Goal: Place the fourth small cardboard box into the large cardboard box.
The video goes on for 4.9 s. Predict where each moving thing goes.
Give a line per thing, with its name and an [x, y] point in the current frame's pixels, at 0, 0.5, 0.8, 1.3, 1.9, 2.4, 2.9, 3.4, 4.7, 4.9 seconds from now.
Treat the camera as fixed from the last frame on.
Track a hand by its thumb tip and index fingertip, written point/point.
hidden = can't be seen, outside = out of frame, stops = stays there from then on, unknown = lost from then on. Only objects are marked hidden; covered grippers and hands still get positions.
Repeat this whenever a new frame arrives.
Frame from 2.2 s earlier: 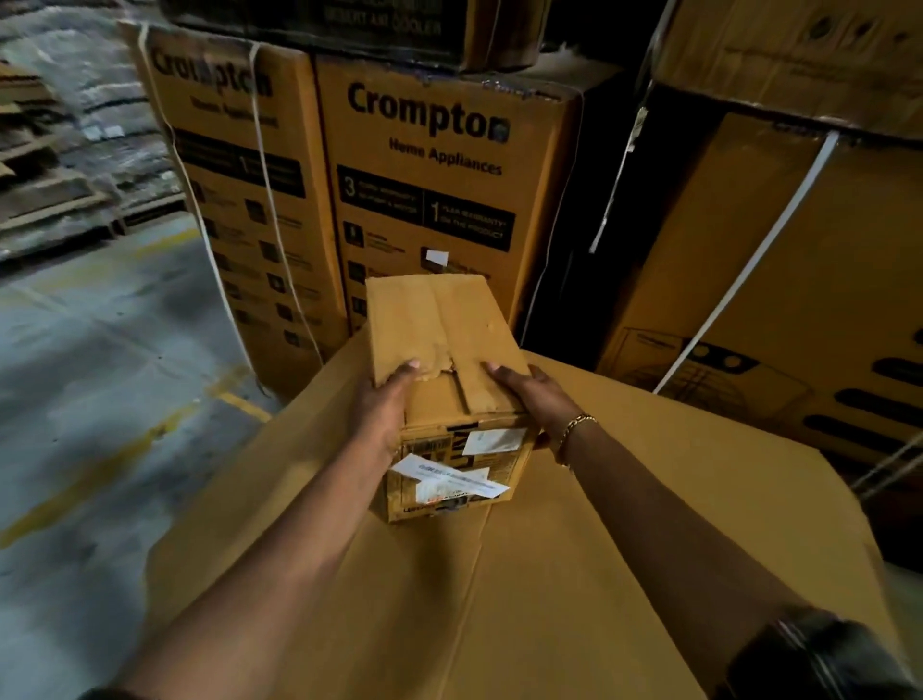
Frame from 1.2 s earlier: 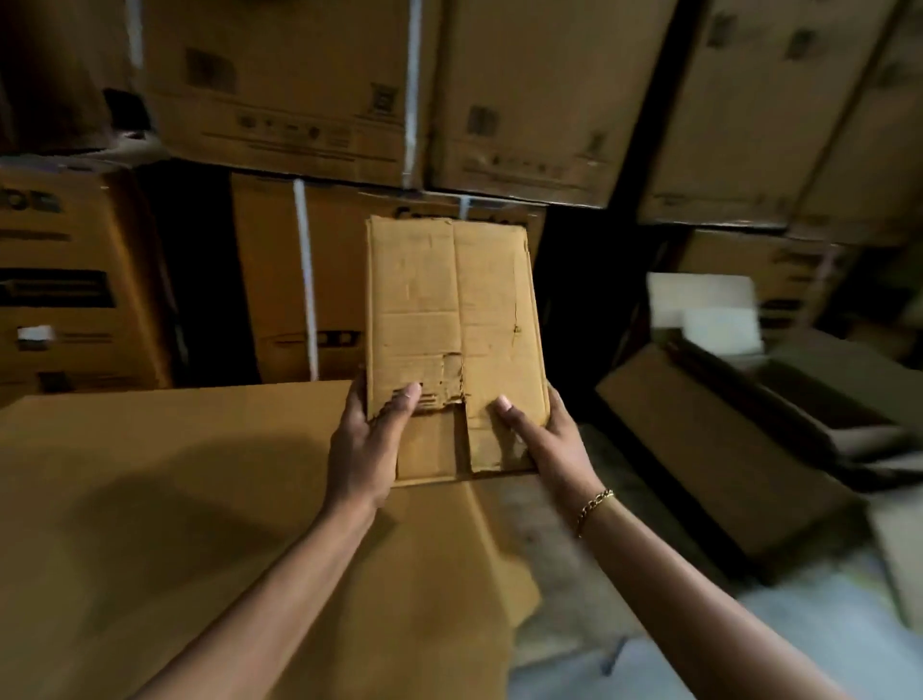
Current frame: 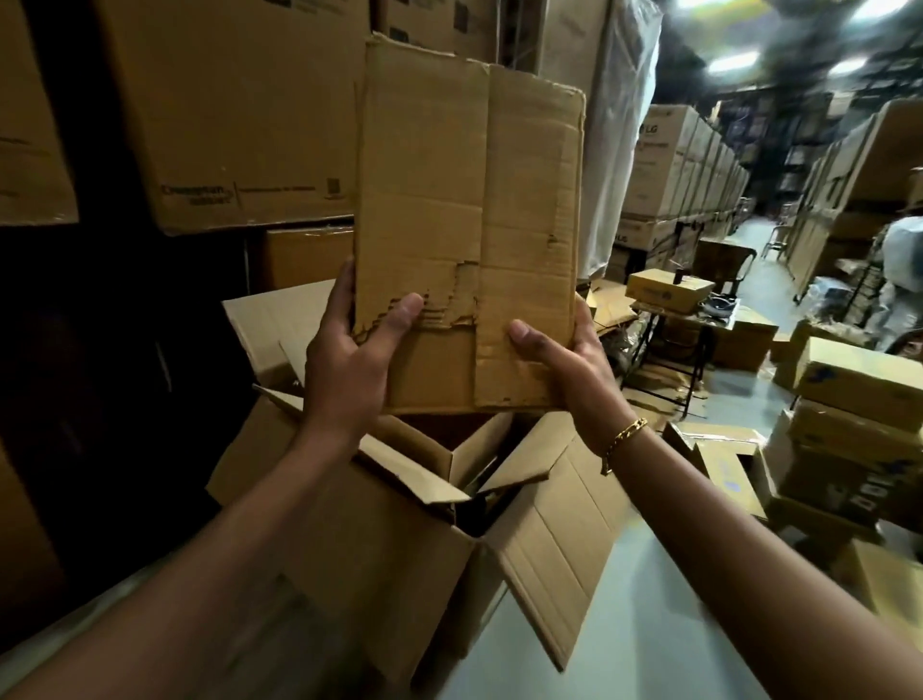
small yellow-brown cardboard box with white labels: [469, 238] [511, 244] [478, 290] [457, 318] [473, 332] [470, 338] [469, 372] [446, 410] stops
left hand: [408, 293]/[367, 256] [499, 247]/[445, 250] [463, 246]/[389, 269] [442, 272]/[393, 308] [455, 293]/[415, 323] [457, 299]/[408, 330] [458, 333]/[399, 364] [454, 430]/[422, 422] [412, 426]/[385, 416] [421, 426]/[384, 417]
right hand: [518, 333]/[549, 284] [546, 246]/[548, 236] [499, 246]/[494, 255] [470, 272]/[460, 288] [489, 286]/[467, 307] [478, 294]/[468, 306] [479, 338]/[468, 352] [475, 414]/[459, 397] [470, 365]/[454, 359] [483, 384]/[464, 381]

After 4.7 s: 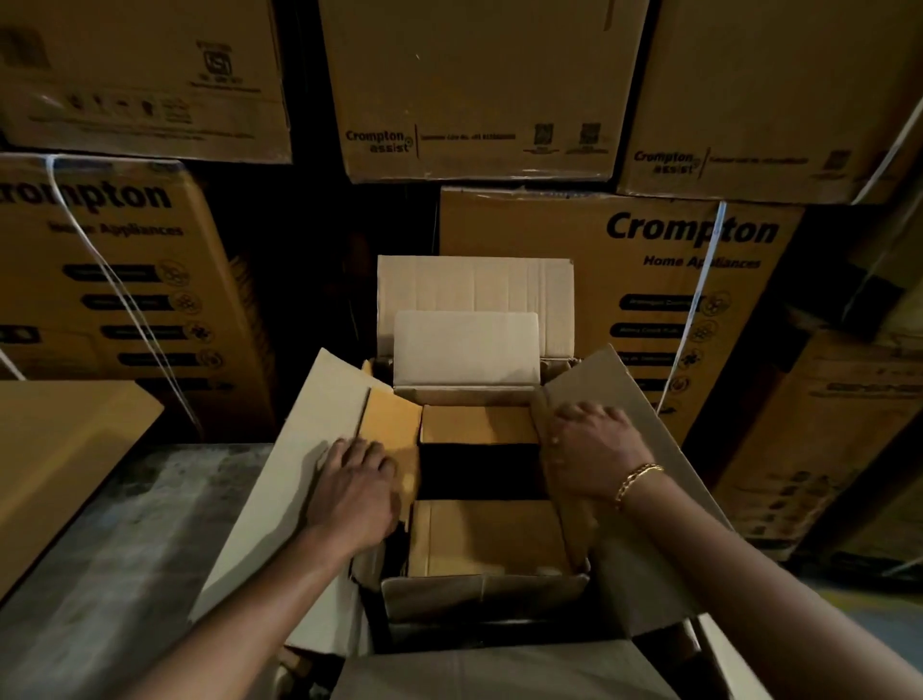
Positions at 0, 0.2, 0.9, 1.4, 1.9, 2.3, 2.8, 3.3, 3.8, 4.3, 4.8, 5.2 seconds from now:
small yellow-brown cardboard box with white labels: [480, 491] [484, 489] [492, 523] [487, 524] [486, 531] [481, 524] [482, 528] [486, 501] [476, 486] [478, 487] [482, 480] [479, 468]
left hand: [401, 489]/[395, 453] [414, 497]/[395, 454] [510, 657]/[473, 599] [495, 625]/[454, 557] [489, 636]/[444, 617] [483, 615]/[450, 599] [484, 613]/[451, 579] [467, 520]/[452, 455] [426, 474]/[399, 418] [425, 471]/[398, 419] [434, 435]/[403, 397] [435, 375]/[402, 386]
right hand: [553, 457]/[549, 432] [581, 497]/[567, 471] [514, 637]/[511, 584] [500, 597]/[523, 572] [490, 620]/[510, 569] [476, 589]/[502, 592] [482, 584]/[503, 595] [487, 562]/[508, 532] [534, 472]/[557, 420] [531, 473]/[565, 424] [516, 416]/[529, 401] [509, 374]/[536, 393]

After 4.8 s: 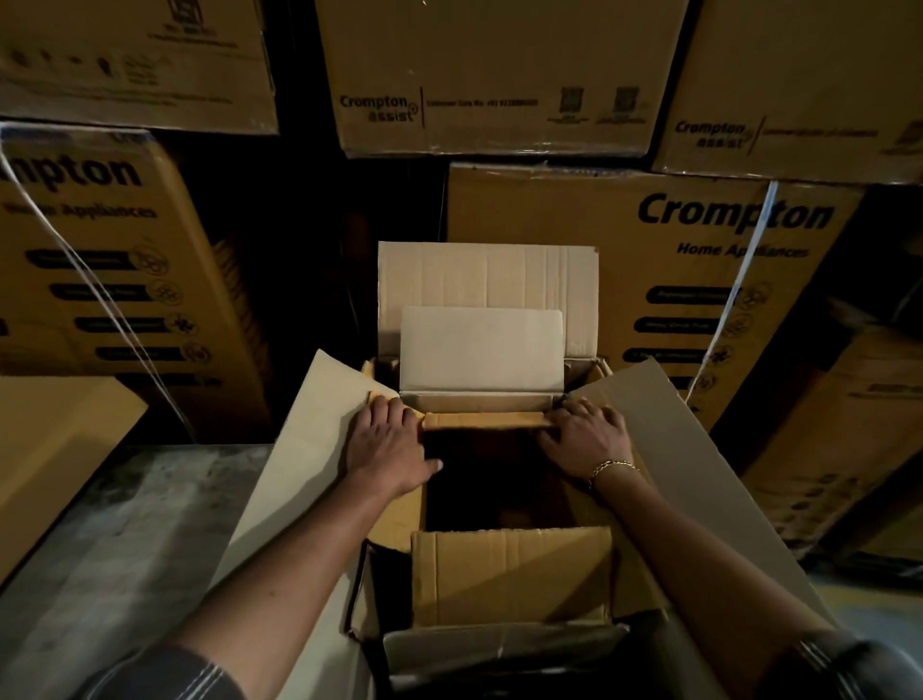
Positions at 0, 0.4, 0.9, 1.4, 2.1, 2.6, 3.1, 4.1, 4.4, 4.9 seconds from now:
small yellow-brown cardboard box with white labels: [498, 502] [493, 488] [494, 484] [490, 488] [498, 502] [506, 571] [509, 563] [500, 516] [501, 512] [496, 490]
left hand: [443, 452]/[408, 406] [444, 382]/[406, 392] [444, 382]/[410, 411] [440, 383]/[412, 414] [468, 503]/[433, 450] [487, 696]/[418, 546] [478, 630]/[413, 520] [371, 495]/[343, 499] [381, 483]/[371, 435] [439, 403]/[415, 390]
right hand: [536, 430]/[550, 410] [528, 381]/[557, 400] [530, 376]/[557, 410] [529, 376]/[556, 410] [533, 510]/[558, 445] outside/[608, 623] [570, 599]/[606, 553] [633, 493]/[671, 535] [617, 478]/[624, 438] [543, 391]/[555, 400]

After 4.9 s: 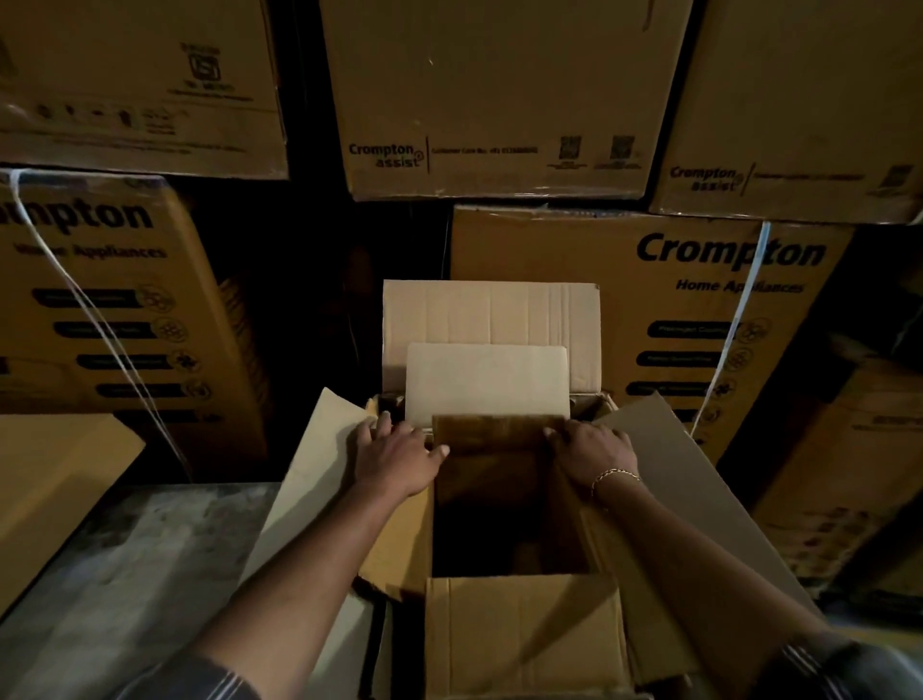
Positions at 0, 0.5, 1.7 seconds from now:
small yellow-brown cardboard box with white labels: [505, 534] [499, 531] [518, 569]
left hand: [445, 443]/[420, 429] [444, 415]/[424, 416] [506, 591]/[476, 584]
right hand: [551, 429]/[562, 439] [534, 407]/[552, 437] [573, 640]/[566, 642]

